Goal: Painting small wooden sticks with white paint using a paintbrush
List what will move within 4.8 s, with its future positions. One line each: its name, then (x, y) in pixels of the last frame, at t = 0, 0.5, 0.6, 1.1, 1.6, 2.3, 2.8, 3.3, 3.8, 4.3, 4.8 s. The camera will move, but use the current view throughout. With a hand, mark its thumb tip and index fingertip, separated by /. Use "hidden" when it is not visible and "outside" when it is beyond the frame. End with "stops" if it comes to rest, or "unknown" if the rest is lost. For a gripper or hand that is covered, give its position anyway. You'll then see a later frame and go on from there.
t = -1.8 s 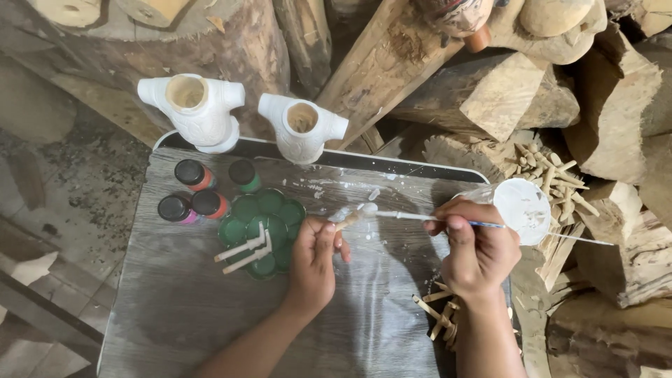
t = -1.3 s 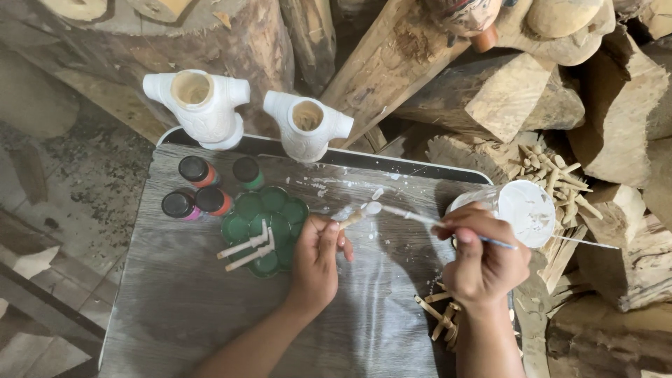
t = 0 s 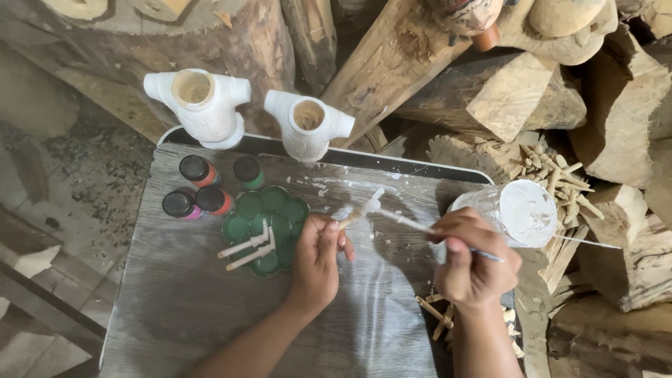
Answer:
thin blue-handled paintbrush: (437, 232) (434, 232) (430, 240) (436, 233) (428, 231) (438, 233) (437, 225) (431, 231) (448, 217) (459, 211) (464, 206)
left hand: (331, 225)/(338, 238) (331, 225)/(337, 239) (332, 227)/(338, 235) (336, 228)/(340, 230) stops
right hand: (459, 241)/(445, 243) (453, 240)/(438, 241) (448, 248)/(434, 250) (454, 240)/(440, 236) (448, 234)/(433, 241) (457, 234)/(448, 232) (457, 229)/(443, 233) (449, 234)/(436, 236) (470, 221)/(455, 221) (491, 210)/(481, 213) (495, 204)/(483, 209)

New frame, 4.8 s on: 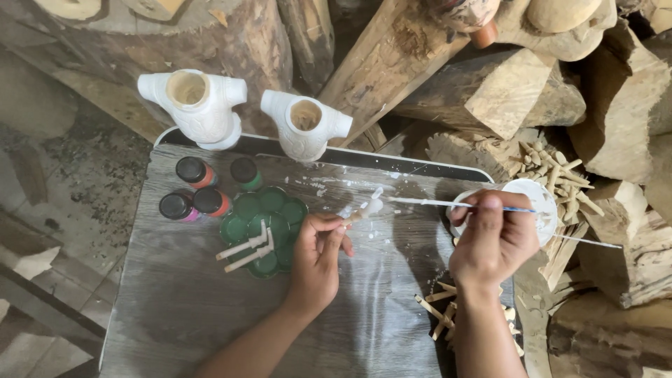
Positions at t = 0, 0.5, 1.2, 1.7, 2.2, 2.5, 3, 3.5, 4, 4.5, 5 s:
thin blue-handled paintbrush: (462, 205) (440, 226) (432, 226) (438, 228) (436, 223) (441, 220) (431, 222) (451, 211) (468, 210) (605, 206) (557, 207)
left hand: (338, 229)/(340, 228) (342, 232)/(342, 231) (347, 233)/(344, 233) (352, 234)/(346, 235) (353, 235)/(347, 238) stops
right hand: (493, 202)/(481, 208) (461, 228)/(447, 229) (449, 229)/(434, 236) (457, 232)/(444, 234) (451, 223)/(438, 228) (458, 220)/(445, 223) (450, 221)/(433, 225) (475, 213)/(462, 213) (502, 215)/(487, 215) outside/(654, 228) (541, 197)/(532, 210)

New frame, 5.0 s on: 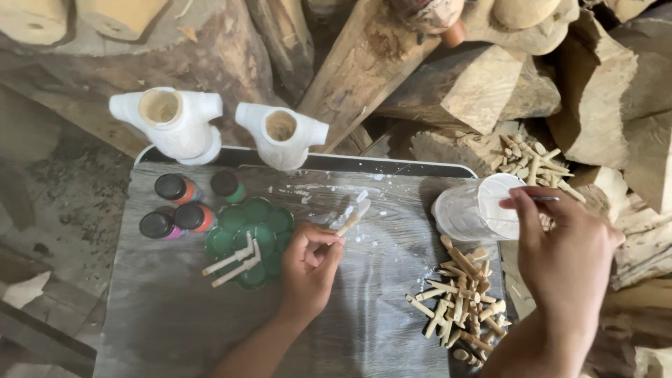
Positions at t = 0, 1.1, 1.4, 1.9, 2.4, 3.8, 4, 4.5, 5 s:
thin blue-handled paintbrush: (533, 200) (504, 197) (508, 193) (508, 200) (510, 197) (504, 208) (502, 208) (498, 209) (498, 213)
thin white stirring stick: (568, 229) (568, 229) (568, 229) (593, 221) (556, 176) stops
right hand: (518, 190)/(511, 203) (489, 200)/(492, 198) (503, 192)/(501, 200) (501, 191)/(497, 205) (510, 186)/(500, 195) (516, 196)/(508, 200) (512, 197)/(504, 195) (503, 205)/(496, 209) (501, 206)/(494, 216)

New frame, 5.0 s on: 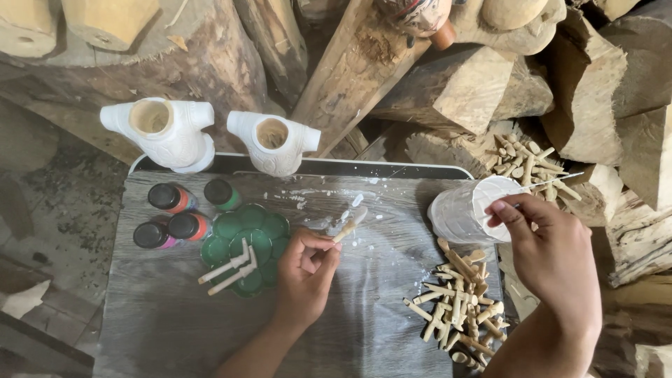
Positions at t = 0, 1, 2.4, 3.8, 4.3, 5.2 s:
thin blue-handled paintbrush: (494, 214) (555, 208) (570, 201) (408, 212) (408, 212) (416, 209)
right hand: (496, 207)/(490, 217) (568, 197)/(569, 196) (670, 198)/(637, 202) (441, 194)/(428, 206) (438, 195)/(427, 203) (453, 193)/(441, 202)

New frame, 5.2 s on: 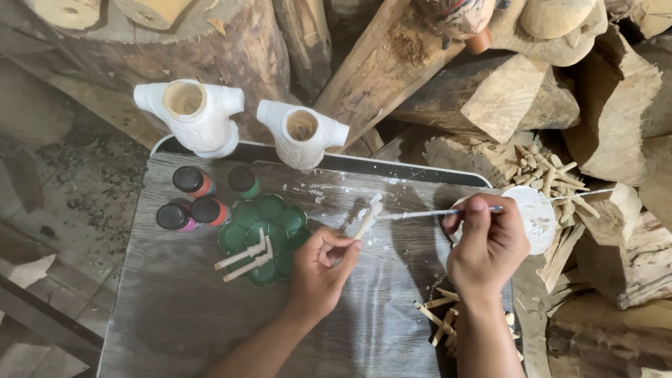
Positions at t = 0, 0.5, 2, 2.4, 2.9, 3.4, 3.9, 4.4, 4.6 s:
thin blue-handled paintbrush: (439, 213) (434, 222) (431, 222) (426, 221) (433, 223) (435, 226) (430, 220) (430, 225) (437, 221)
right hand: (479, 200)/(465, 208) (472, 214)/(456, 218) (470, 214)/(455, 220) (461, 212)/(448, 218) (471, 218)/(454, 221) (474, 221)/(461, 224) (468, 217)/(453, 217) (473, 226)/(453, 227) (476, 220)/(463, 220)

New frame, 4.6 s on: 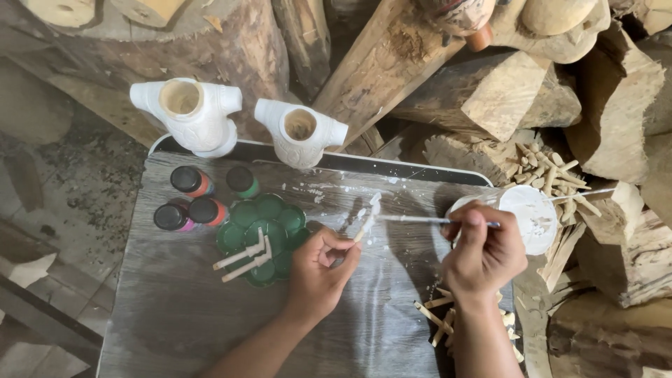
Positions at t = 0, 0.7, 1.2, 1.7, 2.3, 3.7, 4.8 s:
thin blue-handled paintbrush: (437, 220) (438, 220) (440, 218) (430, 229) (430, 226) (432, 227) (437, 234)
left hand: (358, 249)/(348, 253) (360, 250)/(351, 254) (357, 246)/(351, 251) (353, 245)/(347, 251) (350, 245)/(346, 249) stops
right hand: (476, 220)/(463, 220) (483, 217)/(469, 221) (488, 215)/(472, 221) (462, 234)/(449, 233) (473, 222)/(456, 226) (470, 229)/(454, 232) (479, 237)/(465, 237)

